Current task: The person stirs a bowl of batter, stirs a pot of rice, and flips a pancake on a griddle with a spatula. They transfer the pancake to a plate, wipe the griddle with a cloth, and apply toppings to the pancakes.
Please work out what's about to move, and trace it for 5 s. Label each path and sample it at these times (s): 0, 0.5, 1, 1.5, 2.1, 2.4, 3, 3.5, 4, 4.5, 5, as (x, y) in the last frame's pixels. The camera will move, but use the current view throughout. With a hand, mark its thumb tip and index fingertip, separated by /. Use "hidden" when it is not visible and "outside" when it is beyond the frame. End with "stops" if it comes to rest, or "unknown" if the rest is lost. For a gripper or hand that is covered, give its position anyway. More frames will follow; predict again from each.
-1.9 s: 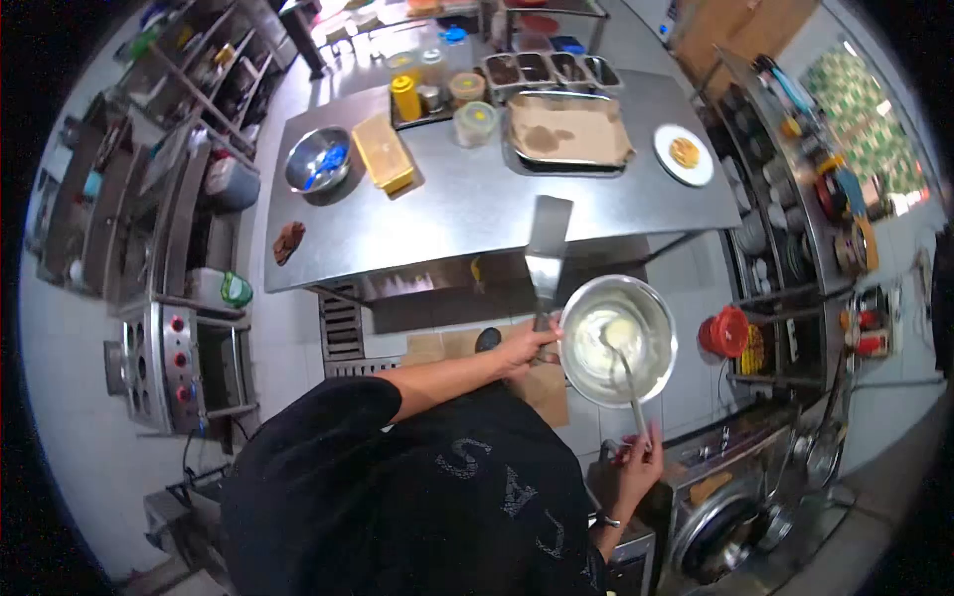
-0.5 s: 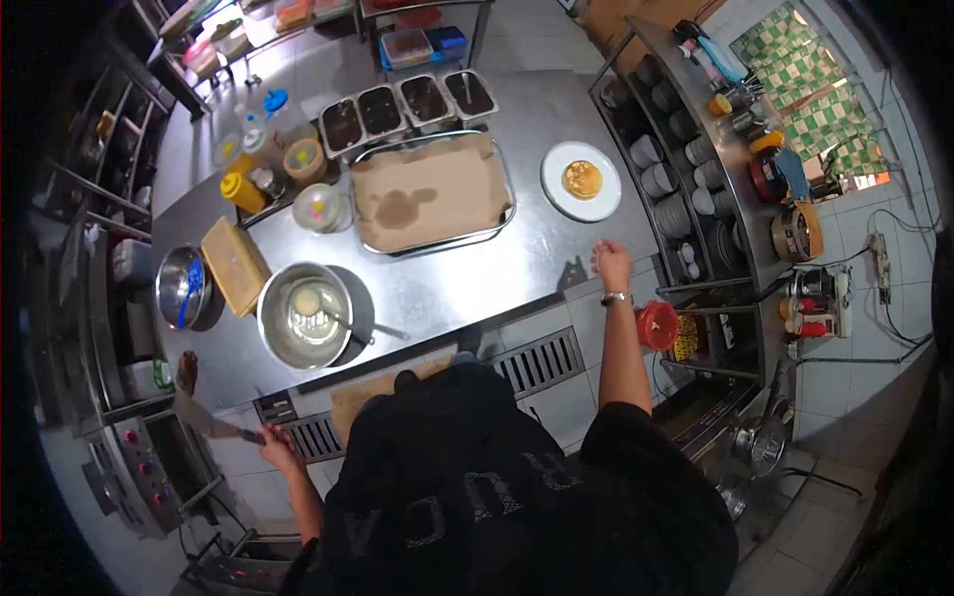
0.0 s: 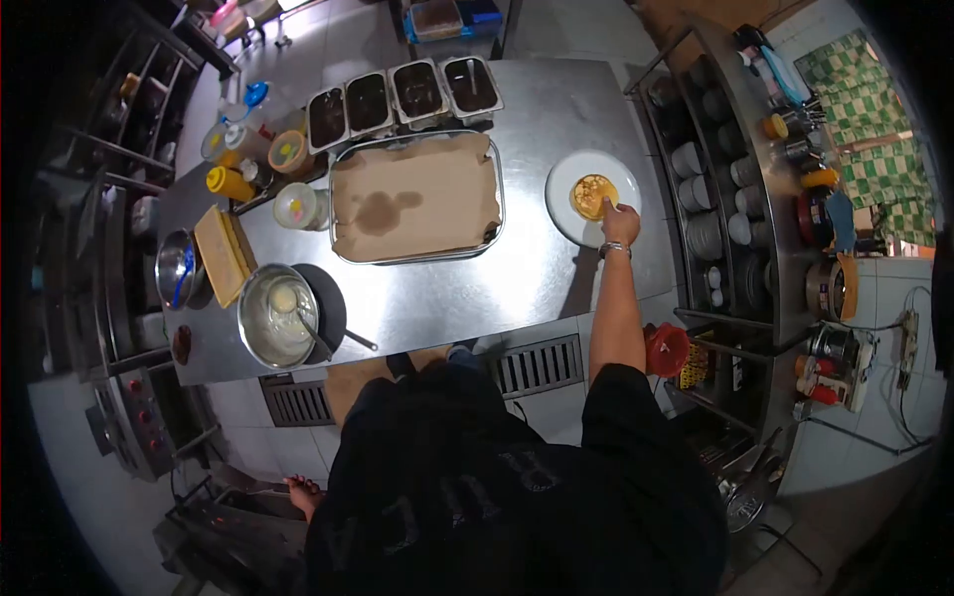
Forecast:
steel batter bowl: (279, 316) (279, 316) (279, 316) (279, 316) (279, 316) (279, 316) (279, 316) (279, 316) (281, 347) (246, 488) (234, 511)
metal ladle: (301, 319) (301, 319) (301, 319) (301, 319) (301, 319) (301, 319) (301, 319) (301, 319) (301, 358) (253, 498) (232, 515)
metal spatula with black handle: (262, 490) (274, 486) (276, 490) hidden hidden hidden (329, 350) (428, 305) (396, 306) stops
left hand: (279, 472)/(292, 474) (289, 468)/(302, 471) (292, 472)/(305, 473) (297, 479)/(310, 479) (299, 481)/(311, 482) (300, 483)/(310, 483) (337, 399)/(365, 412) (311, 351)/(328, 346) (291, 387)/(292, 375) (266, 520)/(263, 511) (246, 531)/(245, 524)
right hand: (605, 193)/(618, 204) (606, 198)/(620, 203) (603, 197)/(612, 208) (604, 194)/(606, 207) (607, 195)/(604, 203) (591, 191)/(633, 175) (363, 387)/(344, 363) (444, 331)/(445, 315) (408, 330)/(403, 306) (310, 444)/(313, 429) (243, 446)/(250, 431)

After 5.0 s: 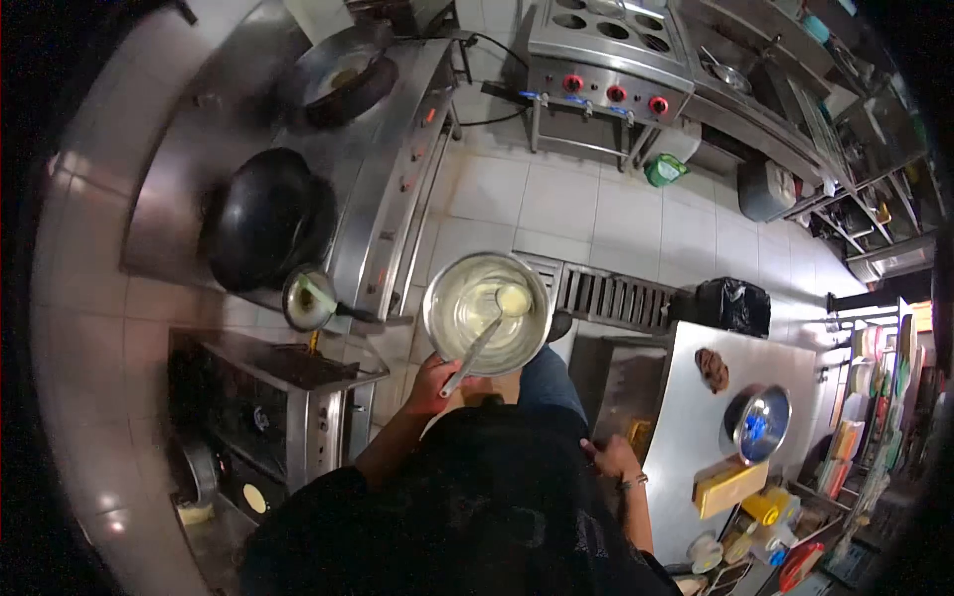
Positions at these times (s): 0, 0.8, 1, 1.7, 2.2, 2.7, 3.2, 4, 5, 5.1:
steel batter bowl: (486, 313) (664, 107) (687, 77) (726, 87) (720, 76) (704, 66) (704, 66) hidden hidden hidden
metal ladle: (489, 331) (678, 105) (700, 73) (736, 84) (734, 74) hidden hidden hidden hidden hidden
blue plastic rice spoon: (753, 429) (753, 429) (753, 429) (753, 429) (753, 429) (753, 429) (769, 449) (588, 202) outside outside
left hand: (457, 355)/(467, 344) (662, 103)/(663, 109) (684, 73)/(685, 75) (734, 85)/(733, 86) (733, 75)/(734, 83) (734, 52)/(735, 57) (582, 165)/(578, 174) (479, 149)/(471, 157) outside outside
right hand: (586, 437)/(596, 451) (703, 248)/(700, 256) (710, 258)/(705, 270) (659, 233)/(652, 244) (660, 243)/(653, 254) (748, 417)/(753, 431) (760, 443)/(754, 458) (607, 183)/(613, 184) (468, 0)/(472, 6) outside/(475, 0)

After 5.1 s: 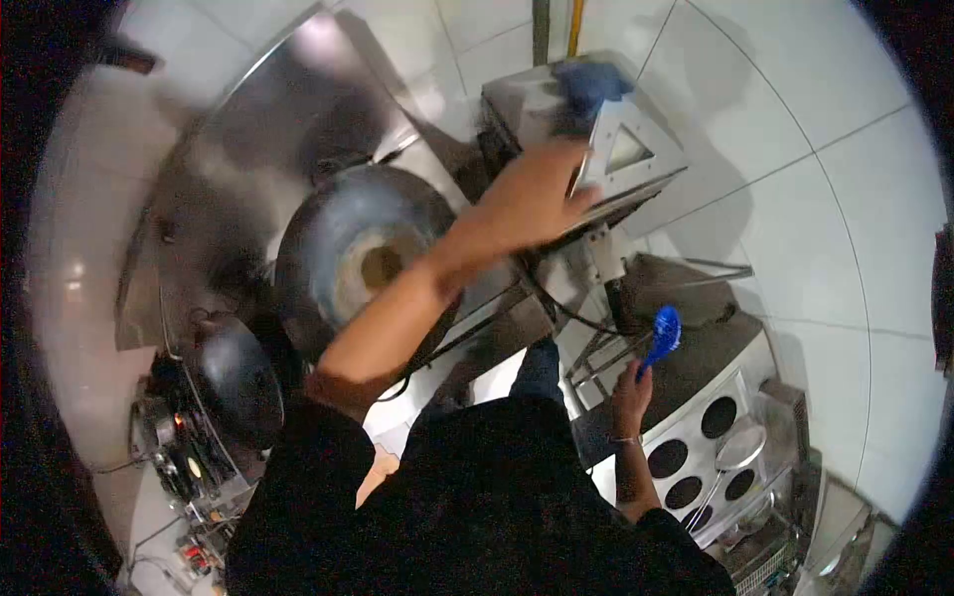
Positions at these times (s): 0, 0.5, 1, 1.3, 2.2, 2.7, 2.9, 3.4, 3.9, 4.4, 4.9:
blue plastic rice spoon: (662, 335) (720, 325) (723, 193) (625, 139) (598, 134) (598, 118) (572, 129) (597, 132) (602, 120) (607, 106) (600, 121)
pyramid-shaped steel steamer lid: (587, 134) (594, 128) (443, 145) (351, 270) (355, 269) (350, 263) (346, 264) stops
dark blue cloth: (590, 86) (616, 68) (300, 87) (287, 228) (304, 266) (303, 263) (304, 265) stops
left hand: (595, 189)/(591, 151) (612, 78)/(589, 59) (295, 82)/(272, 74) (285, 235)/(263, 221) (308, 277)/(289, 266) (312, 275)/(284, 267) (316, 273)/(286, 264) (306, 425)/(296, 421) (423, 487)/(427, 491) (416, 483)/(419, 483) (412, 482)/(415, 481)
right hand: (634, 354)/(628, 359) (684, 342)/(686, 335) (725, 233)/(725, 225) (650, 161)/(649, 155) (626, 142)/(633, 141) (617, 115)/(622, 115) (586, 124)/(591, 125) (630, 129)/(620, 124) (613, 133)/(618, 131) (620, 128)/(628, 129) (619, 134)/(615, 130)

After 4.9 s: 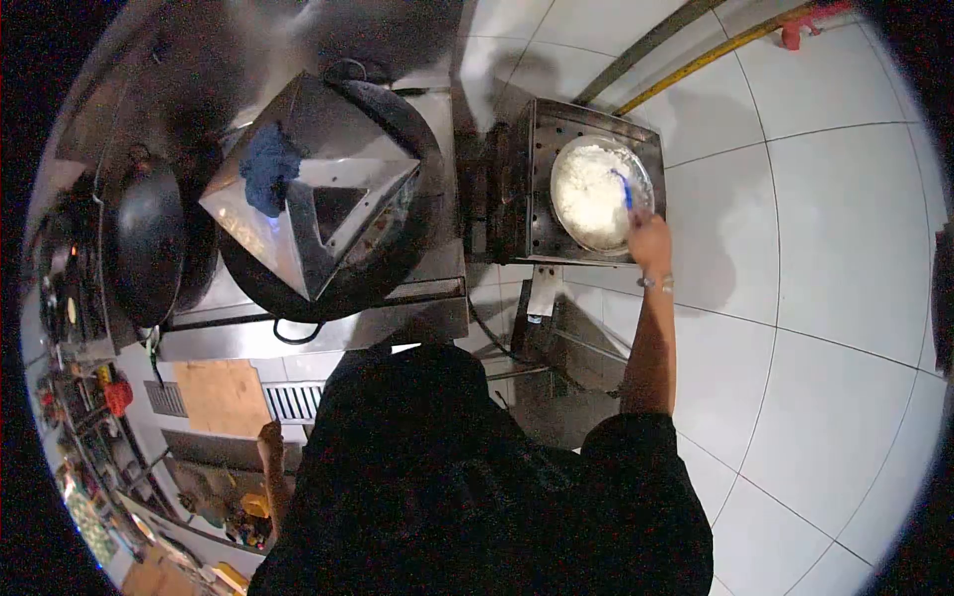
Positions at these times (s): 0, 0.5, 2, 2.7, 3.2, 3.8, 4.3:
blue plastic rice spoon: (626, 194) (627, 230) (626, 194) (620, 194) (621, 227) (644, 326) (528, 361)
left hand: (275, 420)/(278, 420) (273, 409)/(278, 413) (286, 428)/(290, 427) (269, 406)/(273, 408) (276, 418)/(280, 417) (264, 413)/(265, 406) (263, 214)/(243, 188)
right hand: (634, 216)/(632, 209) (623, 272)/(634, 247) (642, 228)/(645, 220) (634, 214)/(638, 216) (616, 262)/(621, 265) (613, 306)/(609, 304) (519, 330)/(511, 325)

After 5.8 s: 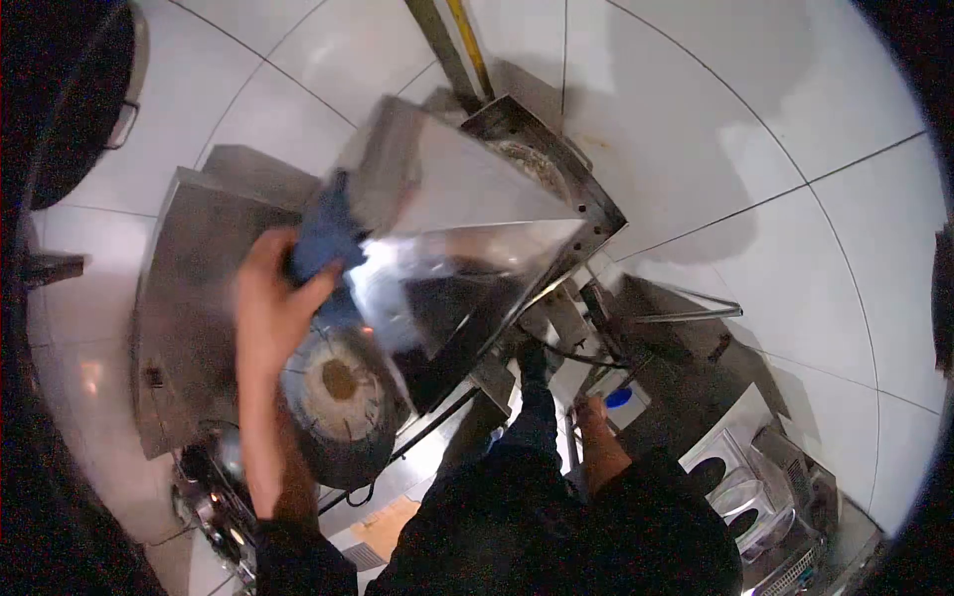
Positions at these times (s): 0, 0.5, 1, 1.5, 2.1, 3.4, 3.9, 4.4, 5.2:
blue plastic rice spoon: (617, 398) (627, 401) (633, 389) (605, 385) (443, 523) outside outside outside hidden
pyramid-shaped steel steamer lid: (440, 246) (517, 214) (494, 221) (477, 239) (477, 239) hidden hidden hidden hidden
dark blue cloth: (328, 246) (495, 164) (470, 172) (474, 177) (474, 177) hidden hidden hidden hidden
left hand: (332, 264)/(307, 238) (492, 183)/(474, 154) (475, 198)/(446, 176) (477, 240)/(419, 176) (399, 582)/(400, 559) outside outside outside outside
right hand: (606, 385)/(589, 391) (617, 389)/(603, 396) (614, 381)/(611, 385) (568, 378)/(566, 375) (420, 539)/(433, 530) outside outside outside outside

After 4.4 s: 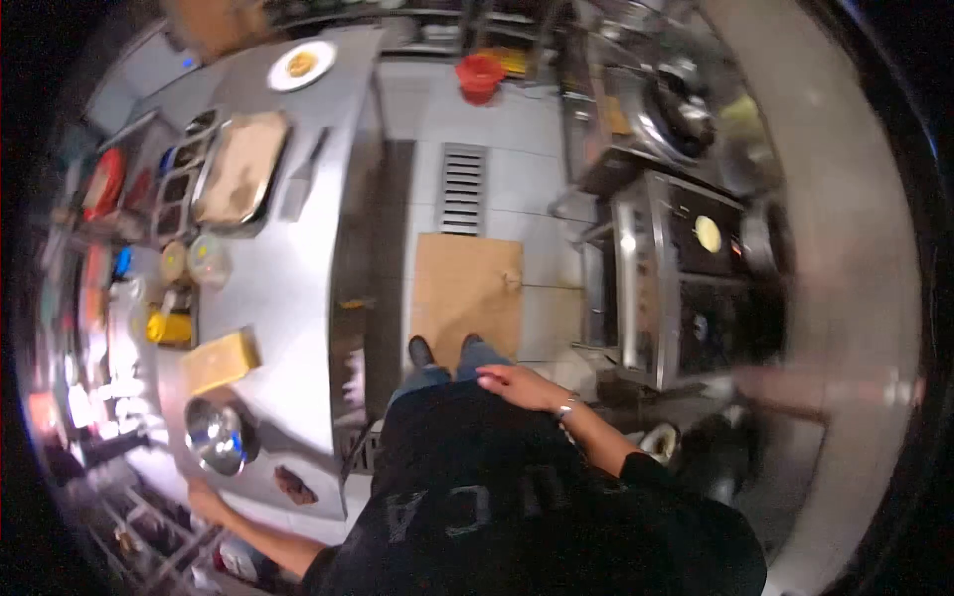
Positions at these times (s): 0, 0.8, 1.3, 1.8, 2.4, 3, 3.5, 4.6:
metal spatula with black handle: (304, 179) (304, 179) (309, 153) (379, 97) (672, 173) (679, 259) (675, 234) (679, 218)
left hand: (184, 465)/(198, 465) (336, 154)/(317, 148) (325, 143)/(316, 137) (399, 95)/(401, 86) (636, 154)/(654, 151) (425, 181)/(423, 177) (411, 208)/(406, 213) (422, 193)/(417, 197)
right hand: (484, 382)/(482, 369) (611, 229)/(603, 236) (614, 221)/(618, 207) (586, 180)/(586, 176) (670, 180)/(664, 173) (668, 259)/(667, 261) (665, 236)/(664, 237) (696, 230)/(691, 236)

